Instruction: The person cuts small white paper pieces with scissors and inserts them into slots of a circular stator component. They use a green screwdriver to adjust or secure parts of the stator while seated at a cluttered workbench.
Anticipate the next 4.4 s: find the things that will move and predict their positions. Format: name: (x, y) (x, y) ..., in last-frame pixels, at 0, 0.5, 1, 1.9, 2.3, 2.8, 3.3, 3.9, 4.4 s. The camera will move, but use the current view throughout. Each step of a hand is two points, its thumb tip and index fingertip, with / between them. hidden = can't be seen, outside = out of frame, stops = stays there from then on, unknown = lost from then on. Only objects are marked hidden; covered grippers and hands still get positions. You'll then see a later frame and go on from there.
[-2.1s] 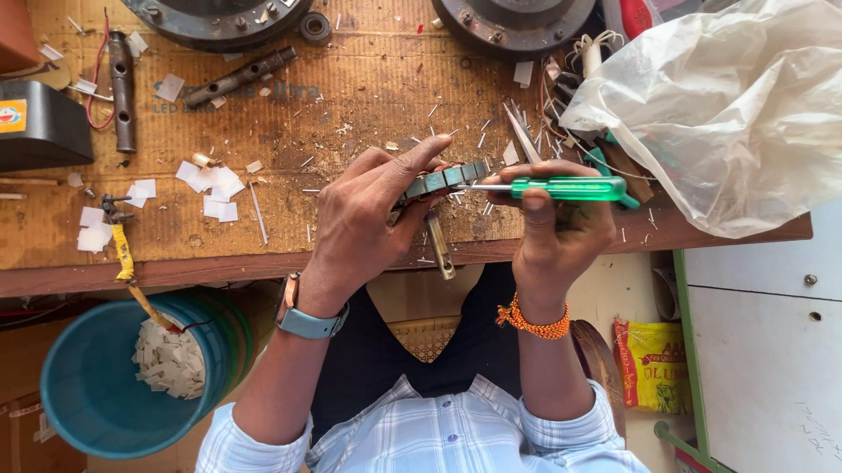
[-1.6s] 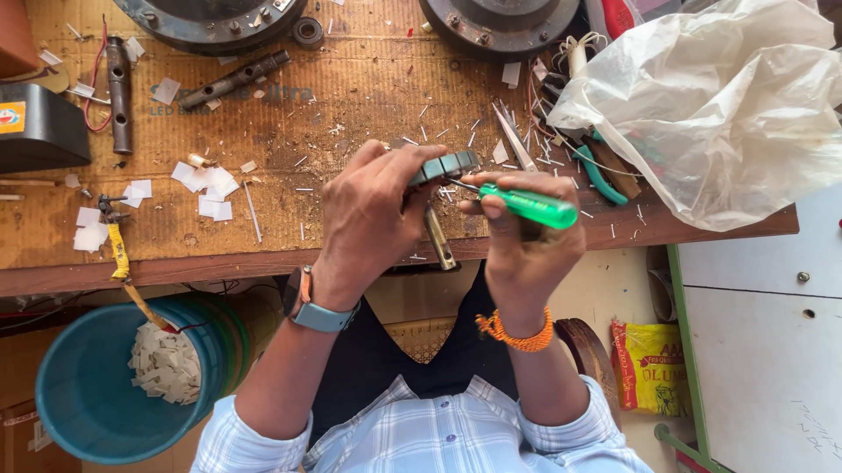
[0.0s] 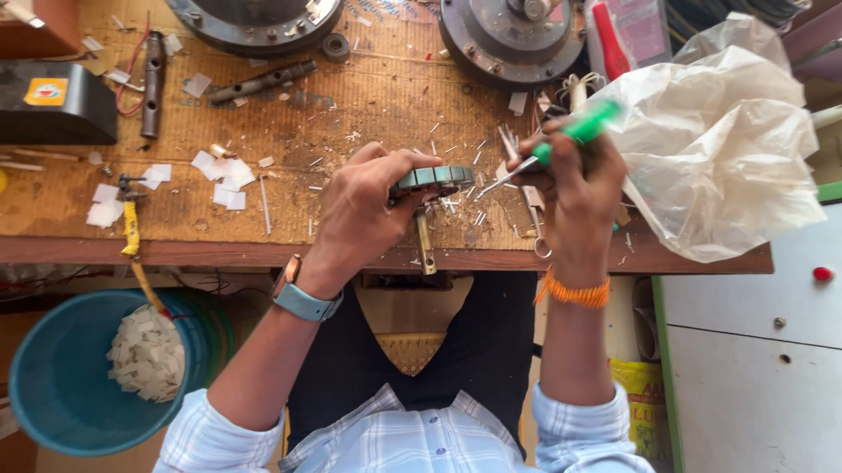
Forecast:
circular stator with copper coils and shaft: (432, 181) (430, 203) (417, 204) (409, 192) stops
green screwdriver: (559, 145) (442, 135) stops
steel scissors: (525, 188) (525, 188) (525, 188) (531, 192) (535, 208) (550, 228) (593, 296) (431, 333) (415, 341)
small white paper piece: (237, 201) (237, 201) (237, 201) (237, 201) (270, 251) (275, 249) (256, 266) (409, 304) (400, 302)
left hand: (432, 191)/(439, 161) (419, 224)/(445, 172) (384, 230)/(413, 184) (278, 233)/(229, 187) (270, 271)/(263, 252) (280, 267)/(273, 245) (249, 273)/(250, 259) (401, 299)/(405, 293) (394, 295)/(398, 294)
right hand: (540, 144)/(533, 136) (464, 193)/(461, 150) (425, 222)/(423, 164) (550, 238)/(562, 218) (552, 260)/(567, 238) (553, 290)/(576, 241) (518, 308)/(523, 288) (428, 425)/(412, 366) (416, 430)/(399, 381)

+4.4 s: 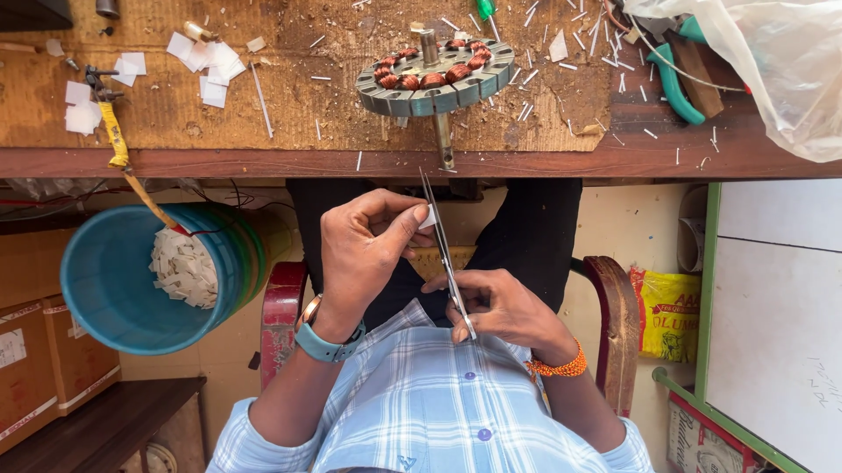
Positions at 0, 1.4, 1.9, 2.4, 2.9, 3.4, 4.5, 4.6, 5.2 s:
steel scissors: (445, 258) (458, 248) (471, 247) (434, 262) (453, 258) (653, 77) (485, 253) (471, 255) (468, 262)
small white paper piece: (428, 217) (403, 193) (409, 221) (418, 209) (411, 195) (403, 225) (446, 219) (450, 222) (451, 223)
left hand: (420, 209)/(426, 207) (397, 195)/(402, 190) (401, 213)/(407, 198) (408, 200)/(413, 199) (400, 191)/(401, 185) (397, 225)/(396, 206) (432, 209)/(436, 204) (438, 213)/(442, 206) (441, 214)/(445, 212)
right hand: (446, 345)/(428, 296) (453, 323)/(443, 287) (454, 323)/(445, 277) (428, 349)/(410, 299) (451, 335)/(433, 286) (615, 166)/(658, 106) (473, 337)/(451, 272) (474, 345)/(445, 281) (469, 343)/(442, 291)

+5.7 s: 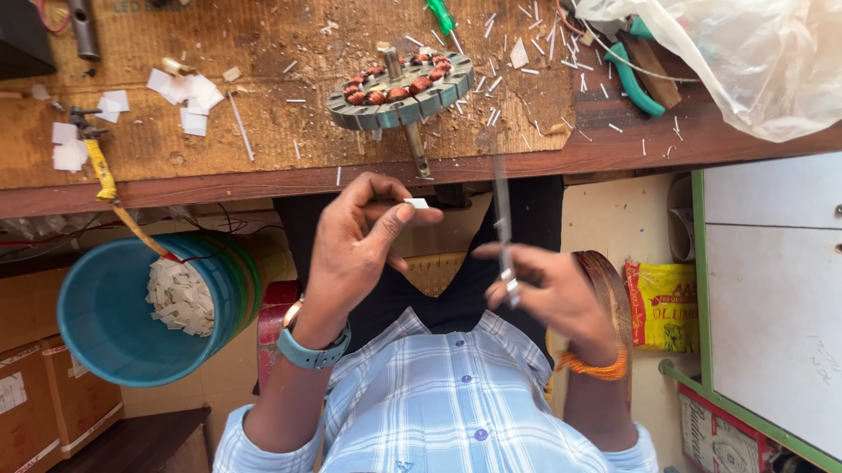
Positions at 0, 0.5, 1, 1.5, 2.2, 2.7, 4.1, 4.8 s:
steel scissors: (504, 226) (560, 79) stops
small white paper piece: (417, 204) (423, 236) (433, 225) (444, 235) (432, 210) (447, 213) (461, 239) (438, 223)
left hand: (409, 207)/(409, 203) (416, 239)/(415, 228) (425, 226)/(421, 230) (437, 232)/(443, 230) (425, 218)/(421, 216) (446, 215)/(441, 213) (456, 245)/(456, 245) (433, 234)/(425, 235)
right hand: (494, 295)/(482, 255) (588, 130)/(584, 75) (442, 230)/(438, 212) (454, 241)/(454, 230) (441, 212)/(438, 199) (453, 218)/(455, 207) (471, 242)/(474, 234) (448, 217)/(442, 206)

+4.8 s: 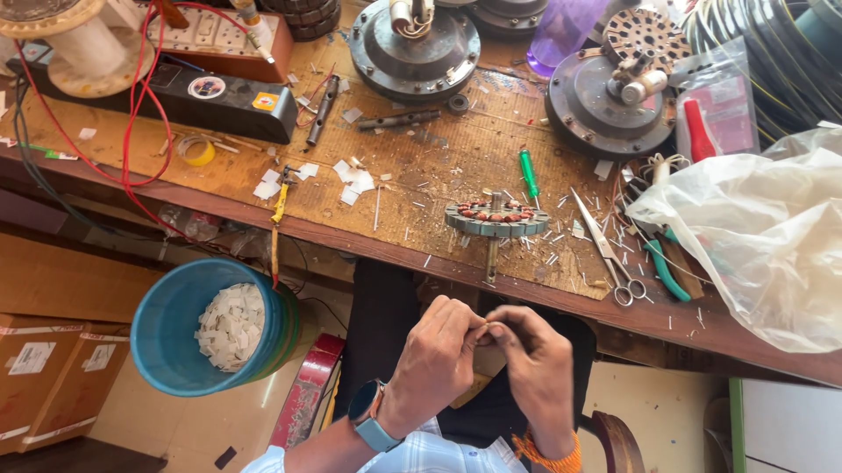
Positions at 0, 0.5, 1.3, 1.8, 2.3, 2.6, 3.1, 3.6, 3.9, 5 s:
circular stator with copper coils and shaft: (496, 219) (496, 219) (496, 219) (496, 219) (498, 219) (492, 221) (499, 227) (494, 230) (500, 225) (505, 239)
small white paper piece: (485, 326) (483, 335) (464, 359) (560, 337) (536, 266) (509, 247) (508, 248) (510, 250) (515, 233) (509, 249)
left hand: (481, 331)/(475, 328) (483, 345)/(477, 332) (456, 357)/(457, 351) (490, 276)/(507, 219) (491, 233)/(507, 160) (495, 240)/(502, 168) (497, 242)/(512, 193) (488, 240)/(500, 222) (496, 236)/(507, 218) (492, 253)/(510, 235)
right hand: (493, 327)/(490, 317) (485, 340)/(489, 329) (467, 359)/(469, 360) (566, 342)/(565, 340) (543, 262)/(549, 261) (511, 247)/(518, 245) (510, 249)/(521, 250) (513, 248)/(521, 250) (522, 239)/(529, 234) (528, 263)/(519, 250)

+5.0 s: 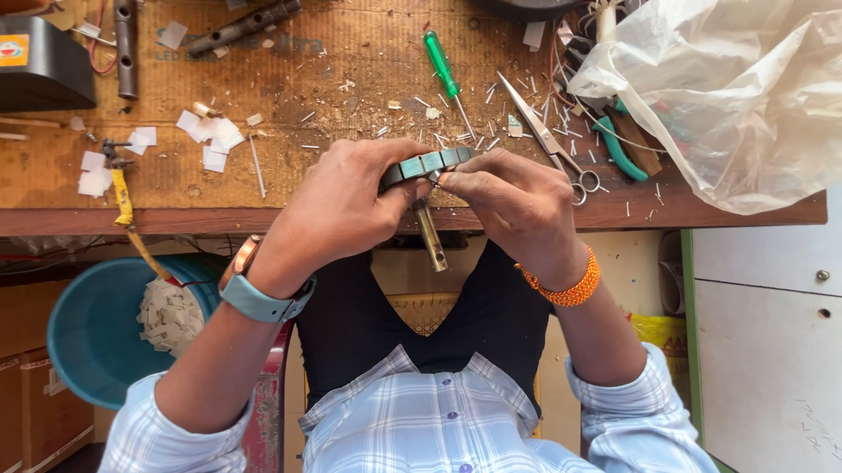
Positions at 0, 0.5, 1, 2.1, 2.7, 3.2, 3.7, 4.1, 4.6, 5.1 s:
circular stator with copper coils and shaft: (426, 167) (435, 169) (435, 144) (427, 173) (428, 183) (414, 186) (424, 185) (427, 182) (422, 187) (421, 189)
left hand: (417, 186)/(434, 157) (434, 187)/(438, 158) (431, 170)/(426, 153) (415, 200)/(432, 151) (431, 205)/(419, 157) (415, 209)/(396, 166) (428, 202)/(408, 169) (433, 207)/(411, 175) (426, 205)/(408, 185) (421, 204)/(406, 187)
right hand: (462, 187)/(447, 177) (473, 194)/(451, 179) (465, 179)/(441, 158) (442, 192)/(446, 150) (444, 204)/(443, 160) (425, 210)/(434, 166) (432, 195)/(444, 164) (435, 200)/(450, 159) (440, 198)/(441, 170) (441, 197)/(440, 173)

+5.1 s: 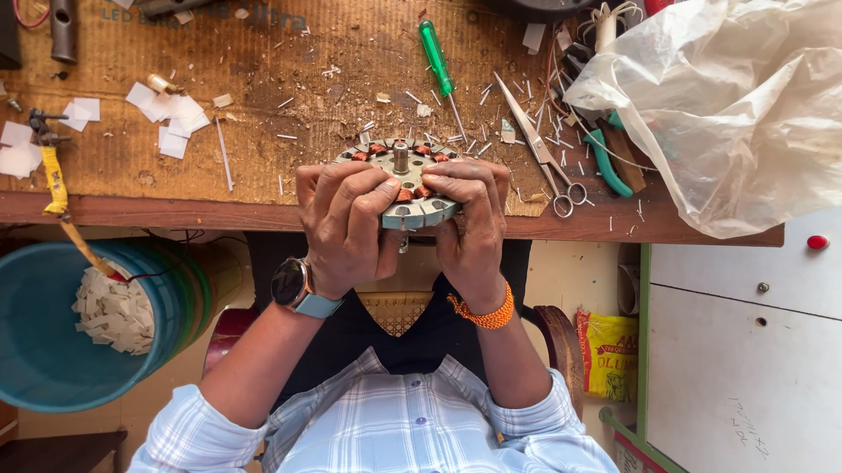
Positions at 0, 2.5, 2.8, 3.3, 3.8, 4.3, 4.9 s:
circular stator with copper coils and shaft: (407, 191) (441, 180) (418, 179) (407, 170) (396, 165) (395, 163) (388, 165)
right hand: (426, 199)/(428, 175) (448, 192)/(482, 165) (433, 199)/(457, 162) (442, 226)/(424, 205) (411, 202)/(399, 195) (405, 192)/(393, 177) (407, 191)/(391, 181)

